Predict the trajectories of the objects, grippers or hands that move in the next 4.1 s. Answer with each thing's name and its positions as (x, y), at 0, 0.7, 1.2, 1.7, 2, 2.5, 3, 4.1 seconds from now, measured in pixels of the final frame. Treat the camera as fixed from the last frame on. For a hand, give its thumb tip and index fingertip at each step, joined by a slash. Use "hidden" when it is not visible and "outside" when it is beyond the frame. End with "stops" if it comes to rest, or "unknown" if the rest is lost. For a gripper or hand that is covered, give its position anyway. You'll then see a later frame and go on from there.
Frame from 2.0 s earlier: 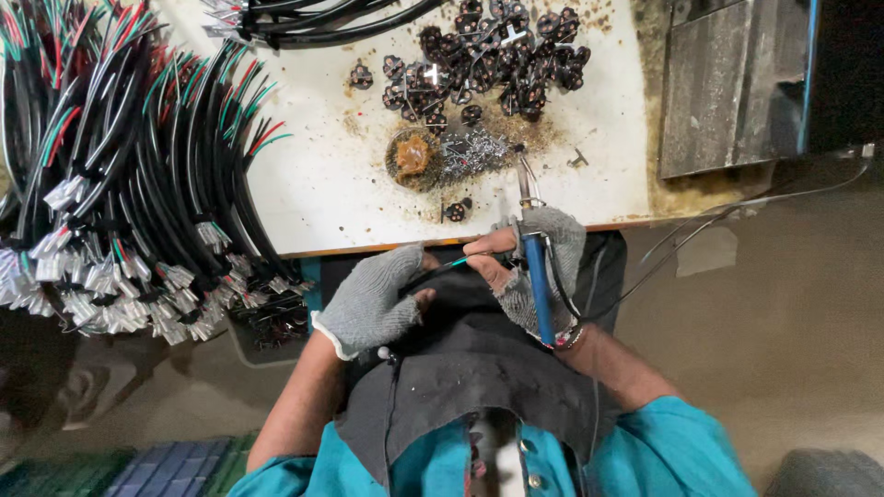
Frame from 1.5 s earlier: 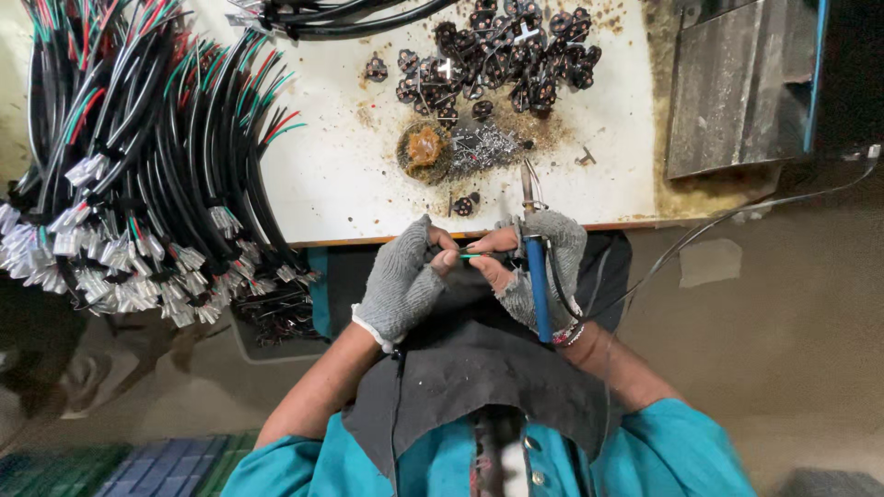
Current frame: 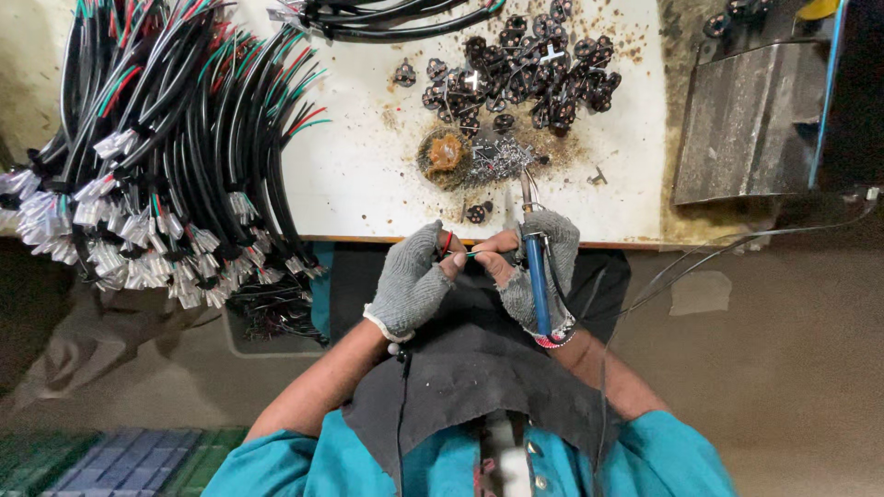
blue-handled soldering iron: (533, 253) (524, 254) (523, 222) (512, 233) (509, 232) (528, 246) (525, 270) (506, 274)
black cable with red and green wires: (439, 253) (428, 253) (369, 178) (380, 175) (382, 193) (447, 230) (451, 230) (452, 222)
left hand: (463, 257)/(456, 253) (459, 258)/(444, 253) (402, 171)/(393, 178) (411, 171)/(399, 174) (411, 195)/(401, 197) (464, 231)/(443, 231) (463, 231)/(448, 231) (462, 226)/(447, 217)
right hand: (479, 249)/(481, 249) (470, 250)/(475, 252) (485, 208)/(496, 205) (474, 223)/(479, 207) (468, 230)/(480, 212) (512, 269)/(520, 217) (502, 262)/(504, 246) (492, 264)/(483, 246)

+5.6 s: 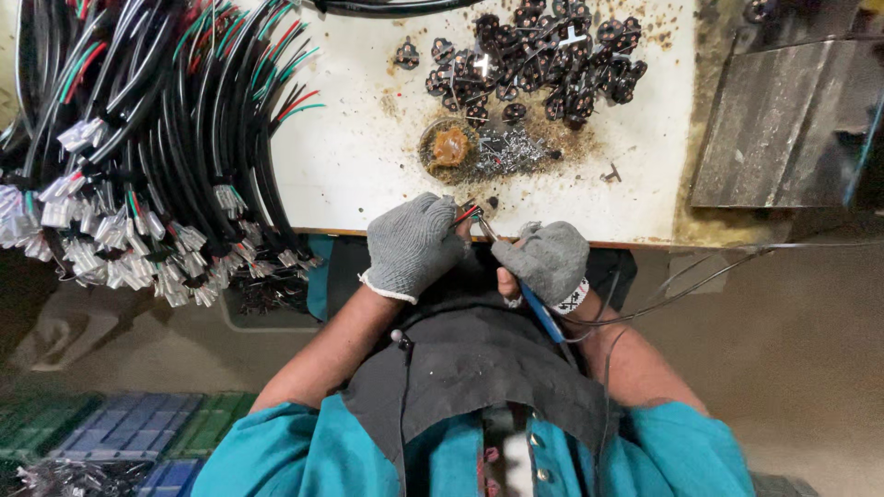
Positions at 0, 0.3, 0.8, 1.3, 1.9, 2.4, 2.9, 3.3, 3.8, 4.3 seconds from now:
blue-handled soldering iron: (517, 273) (535, 252) (537, 221) (531, 214) (540, 221) (546, 235) (567, 223) (558, 219) (553, 222) (548, 228)
black cable with red and green wires: (456, 221) (457, 221) (459, 222) (459, 221) (452, 230) (450, 244) (378, 181) (386, 157) (387, 158) (407, 237)
small round black connector: (475, 213) (475, 214) hidden hidden (474, 213) (470, 210) (387, 138) (404, 118) (401, 118) (438, 200)
left hand: (467, 224)/(451, 218) (467, 225)/(451, 218) (465, 225)/(450, 221) (467, 223)/(454, 222) (461, 235)/(457, 229) (475, 253)/(468, 245) (405, 183)/(390, 185) (420, 156)/(407, 151) (425, 151)/(407, 147) (434, 248)/(423, 241)
right hand: (502, 266)/(498, 253) (506, 240)/(521, 218) (494, 225)/(522, 193) (475, 219)/(492, 200) (479, 226)/(500, 204) (491, 239)/(530, 202) (508, 206)/(536, 201) (507, 202)/(540, 195) (502, 200)/(536, 192) (501, 208)/(519, 206)

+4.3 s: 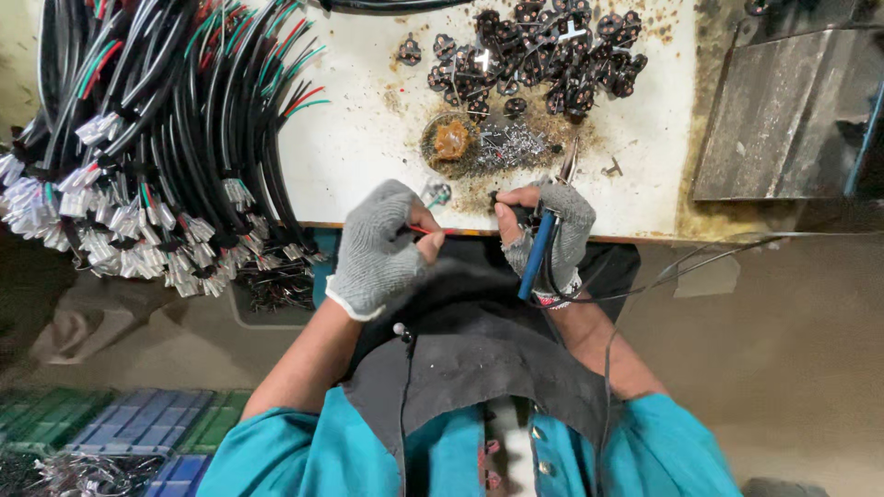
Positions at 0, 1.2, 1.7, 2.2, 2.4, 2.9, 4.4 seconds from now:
blue-handled soldering iron: (547, 222) (518, 238) (513, 234) (512, 237) (518, 238) (527, 267) (525, 272)
black cable with red and green wires: (407, 231) (443, 222) (450, 218) stops
small round black connector: (438, 193) (468, 213) stops
left hand: (434, 242)/(423, 235) (452, 231)/(448, 222) (459, 223)/(451, 216) (460, 219)/(454, 211) (461, 216)/(453, 210) stops
right hand: (501, 203)/(518, 200) (472, 239)/(488, 205) (471, 225)/(482, 203) (472, 225)/(479, 200) (482, 246)/(493, 204) (502, 259)/(501, 241) (501, 263)/(499, 248)

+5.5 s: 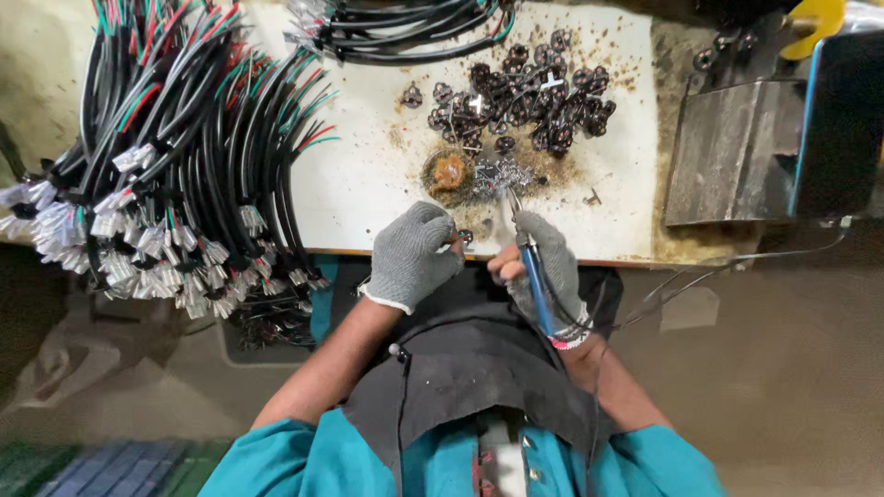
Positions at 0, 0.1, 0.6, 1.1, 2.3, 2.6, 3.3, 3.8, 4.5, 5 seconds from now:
blue-handled soldering iron: (530, 261) (517, 259) (511, 242) (506, 254) (550, 192) (538, 179) (516, 256) (517, 256) (490, 249) (527, 239)
small round black connector: (504, 145) (504, 145) (504, 145) (504, 145) hidden hidden (466, 240) (456, 244) (454, 248) (467, 232)
left hand: (457, 242)/(449, 240) (457, 240)/(450, 238) (459, 240)/(449, 236) (457, 233)/(450, 230) (460, 270)/(454, 265) (459, 253)/(460, 244) (456, 248)/(447, 244) (439, 247)/(451, 238) (452, 268)/(454, 241) (468, 246)/(461, 229)
right hand: (499, 258)/(516, 219) (498, 257)/(502, 220) (480, 237)/(502, 205) (479, 239)/(474, 226) (507, 180)/(545, 152) (498, 161)/(523, 137) (473, 249)/(481, 229) (483, 260)/(496, 227) (464, 232)/(459, 218) (488, 223)/(502, 224)

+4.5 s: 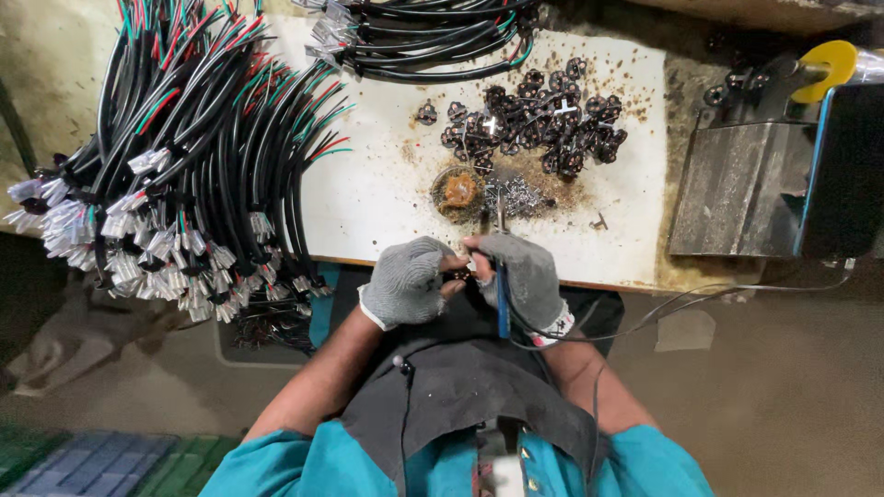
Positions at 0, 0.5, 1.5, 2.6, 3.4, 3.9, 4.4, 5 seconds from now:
blue-handled soldering iron: (500, 272) (538, 264) (518, 263) (553, 276) (547, 291) (544, 289) (541, 286) (532, 271)
small round black connector: (464, 269) (478, 254) stops
black cable with red and green wires: hidden hidden hidden (438, 287) (454, 288) (451, 284) (449, 285) (401, 206)
left hand: (461, 287)/(464, 262) (478, 266)/(472, 249) (327, 240)/(302, 232) (424, 310)/(417, 288) (479, 300)/(473, 286) (469, 294)/(467, 286) (466, 302)/(463, 288) (426, 204)/(416, 201)
right hand: (475, 253)/(471, 240) (500, 246)/(514, 248) (476, 252)/(498, 240) (497, 273)/(531, 257) (487, 288)/(501, 282) (490, 285)/(509, 277) (492, 287)/(530, 258) (495, 251)/(515, 249)

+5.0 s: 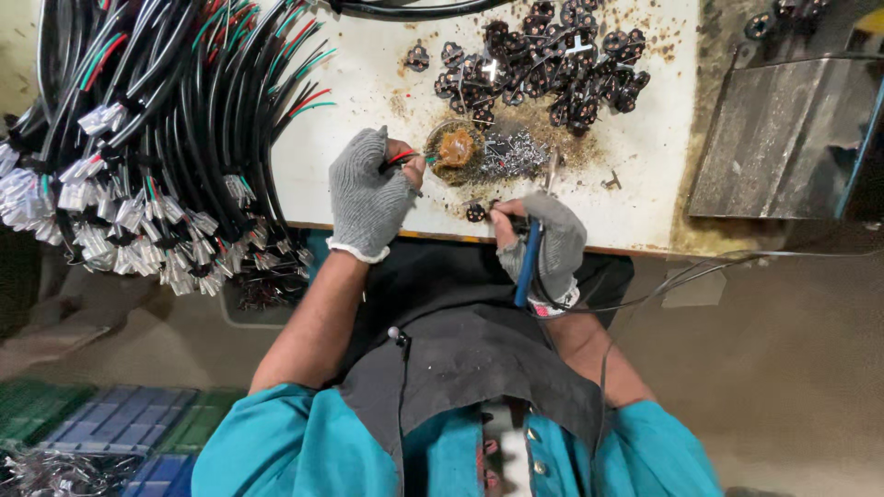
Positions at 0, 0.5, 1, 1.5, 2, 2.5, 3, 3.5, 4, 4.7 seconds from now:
blue-handled soldering iron: (535, 232) (517, 238) (560, 236) (529, 272) (524, 273) (511, 282) (521, 282) (510, 282) (511, 282) (538, 232)
black cable with red and green wires: (391, 163) (399, 161) (446, 225) (452, 216) stops
left hand: (419, 160)/(407, 157) (427, 159)/(414, 155) (456, 229)/(456, 221) (464, 220)/(456, 215) stops
right hand: (495, 210)/(516, 208) (472, 227)/(492, 211) (536, 245)/(546, 204) (502, 267)/(512, 245) (502, 261)/(505, 241) (499, 271)/(494, 259) (505, 268)/(499, 251) (500, 269)/(494, 266) (494, 266)/(487, 263) (498, 237)/(530, 199)

